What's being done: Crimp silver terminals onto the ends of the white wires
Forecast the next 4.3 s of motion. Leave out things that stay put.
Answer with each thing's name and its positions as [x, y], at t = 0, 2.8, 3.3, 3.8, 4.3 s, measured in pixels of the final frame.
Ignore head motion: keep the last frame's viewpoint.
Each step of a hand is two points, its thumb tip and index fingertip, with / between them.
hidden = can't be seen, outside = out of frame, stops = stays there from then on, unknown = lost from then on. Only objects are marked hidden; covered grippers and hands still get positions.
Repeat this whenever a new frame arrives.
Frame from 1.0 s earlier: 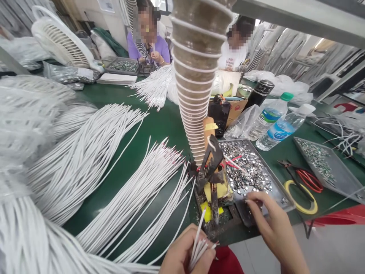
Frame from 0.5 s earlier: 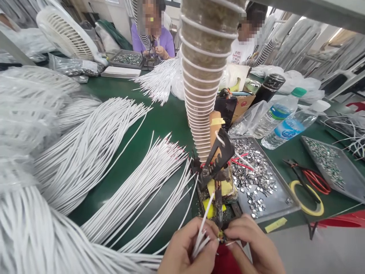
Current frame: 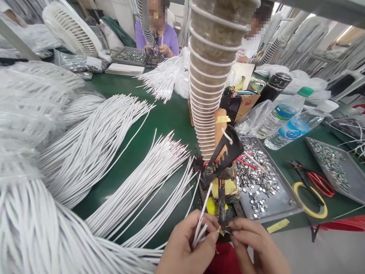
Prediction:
bunch of white wires: [198, 233] hidden [200, 240] [198, 228] [198, 230]
silver terminal: hidden [250, 205] [224, 239] [224, 227] [225, 230]
right hand: [237, 237]/[233, 241] [253, 209]/[249, 207] [224, 250]/[226, 238] [234, 234]/[232, 238] [232, 235]/[230, 242]

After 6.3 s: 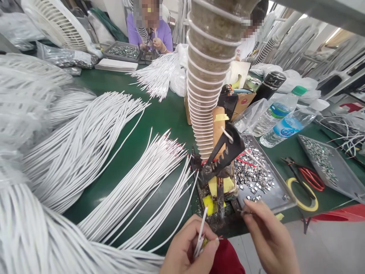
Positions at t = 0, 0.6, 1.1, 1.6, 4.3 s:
bunch of white wires: [199, 244] [200, 240] [199, 240] [197, 234] [201, 243]
silver terminal: [243, 209] [223, 237] [223, 235] [222, 231] hidden
left hand: [215, 236]/[215, 249] [226, 243]/[217, 250] [222, 241]/[217, 248] [222, 235]/[215, 241] [216, 238]/[217, 246]
right hand: [247, 215]/[242, 210] [234, 246]/[228, 246] [231, 246]/[225, 241] [243, 237]/[234, 237] [248, 200]/[240, 197]

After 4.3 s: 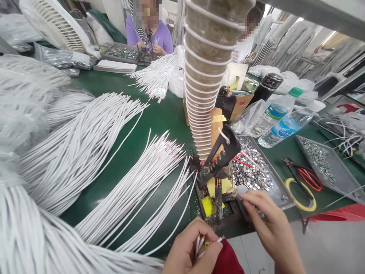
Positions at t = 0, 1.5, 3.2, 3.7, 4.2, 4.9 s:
bunch of white wires: [199, 245] [195, 239] hidden hidden [198, 246] [195, 241]
silver terminal: [240, 196] [220, 229] hidden hidden hidden hidden
silver terminal: hidden hidden hidden hidden [241, 210] [220, 231]
left hand: [214, 239]/[215, 247] [215, 231]/[212, 241] unknown
right hand: [246, 201]/[239, 198] [228, 232]/[224, 239] unknown

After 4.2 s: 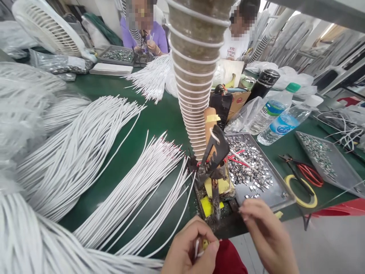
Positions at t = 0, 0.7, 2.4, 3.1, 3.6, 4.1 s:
bunch of white wires: [197, 247] [194, 243] [209, 261] [204, 253] [201, 248] [198, 243]
silver terminal: [240, 209] [219, 232] hidden hidden hidden hidden
left hand: [214, 240]/[215, 253] [218, 236]/[212, 244] unknown
right hand: [246, 213]/[241, 214] [235, 234]/[228, 235] [224, 257]/[225, 255] [249, 194]/[248, 198] [234, 234]/[231, 238] [233, 238]/[226, 238]

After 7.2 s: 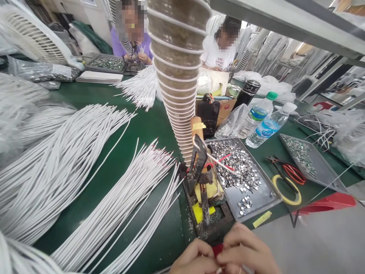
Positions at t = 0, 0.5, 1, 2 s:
bunch of white wires: [218, 269] [205, 264] [193, 260] [189, 251]
silver terminal: hidden hidden [222, 232] [212, 233]
right hand: outside/[217, 265] [237, 186]/[234, 190] [229, 232]/[224, 236] [220, 236]/[219, 240]

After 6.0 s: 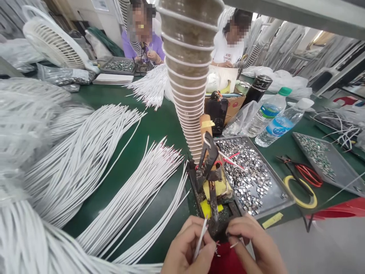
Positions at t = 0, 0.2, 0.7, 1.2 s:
bunch of white wires: hidden [199, 246] [195, 237] [193, 232]
silver terminal: [227, 234] [219, 239] [218, 232] [219, 228]
right hand: [233, 233]/[232, 237] [228, 243]/[224, 243] [232, 239]/[228, 243] [229, 233]/[225, 238]

